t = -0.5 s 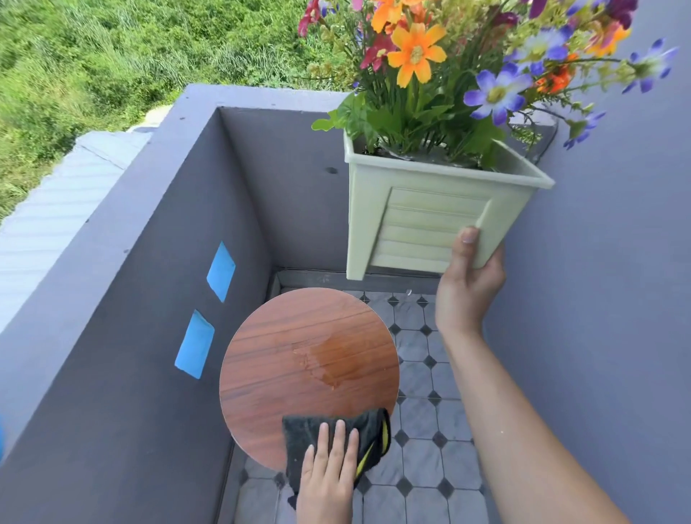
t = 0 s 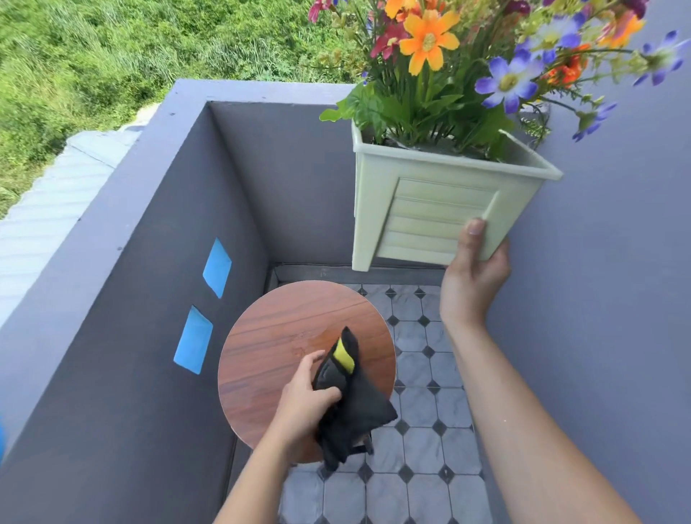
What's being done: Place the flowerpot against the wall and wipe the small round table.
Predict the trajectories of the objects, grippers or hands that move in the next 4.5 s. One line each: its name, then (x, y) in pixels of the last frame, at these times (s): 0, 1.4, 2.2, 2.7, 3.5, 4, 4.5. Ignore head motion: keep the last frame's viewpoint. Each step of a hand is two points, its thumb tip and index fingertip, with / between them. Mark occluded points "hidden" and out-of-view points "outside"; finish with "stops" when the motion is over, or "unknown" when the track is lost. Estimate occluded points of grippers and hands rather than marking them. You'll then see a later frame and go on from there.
pale green flowerpot with colorful flowers: (449, 167) (453, 166) (460, 172) (482, 169) (483, 173) (423, 190) (289, 274)
black and yellow cloth: (348, 400) (363, 385) (364, 412) (280, 399) (335, 289) (223, 334) (233, 326)
left hand: (333, 393)/(326, 353) (365, 402)/(364, 392) (373, 426)/(369, 413) (294, 408)/(286, 392) (343, 287)/(335, 269) (209, 316)/(205, 328) (215, 278)/(235, 264)
right hand: (479, 223)/(471, 219) (488, 219)/(477, 219) (490, 225)/(481, 227) (509, 223)/(502, 220) (510, 225)/(503, 230) (450, 240)/(450, 232) (346, 292)/(349, 285)

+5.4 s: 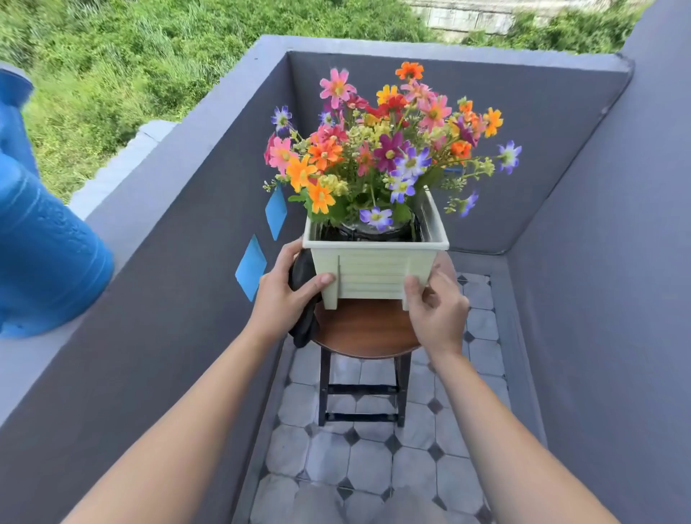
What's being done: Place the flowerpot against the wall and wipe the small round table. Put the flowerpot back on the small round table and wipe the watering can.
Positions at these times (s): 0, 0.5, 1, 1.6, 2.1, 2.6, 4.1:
pale green flowerpot with colorful flowers: (375, 236) (375, 254) (382, 222) stops
black and yellow cloth: (302, 303) (303, 317) (214, 312) outside outside outside outside
blue watering can: (45, 248) (45, 248) (45, 248) (45, 248) (45, 248) (42, 268) (663, 119)
left hand: (328, 277)/(314, 244) (332, 294)/(317, 259) (215, 269)/(201, 261) outside outside outside outside
right hand: (412, 272)/(413, 278) (407, 291)/(415, 286) (260, 306)/(237, 326) outside outside outside/(39, 118) outside

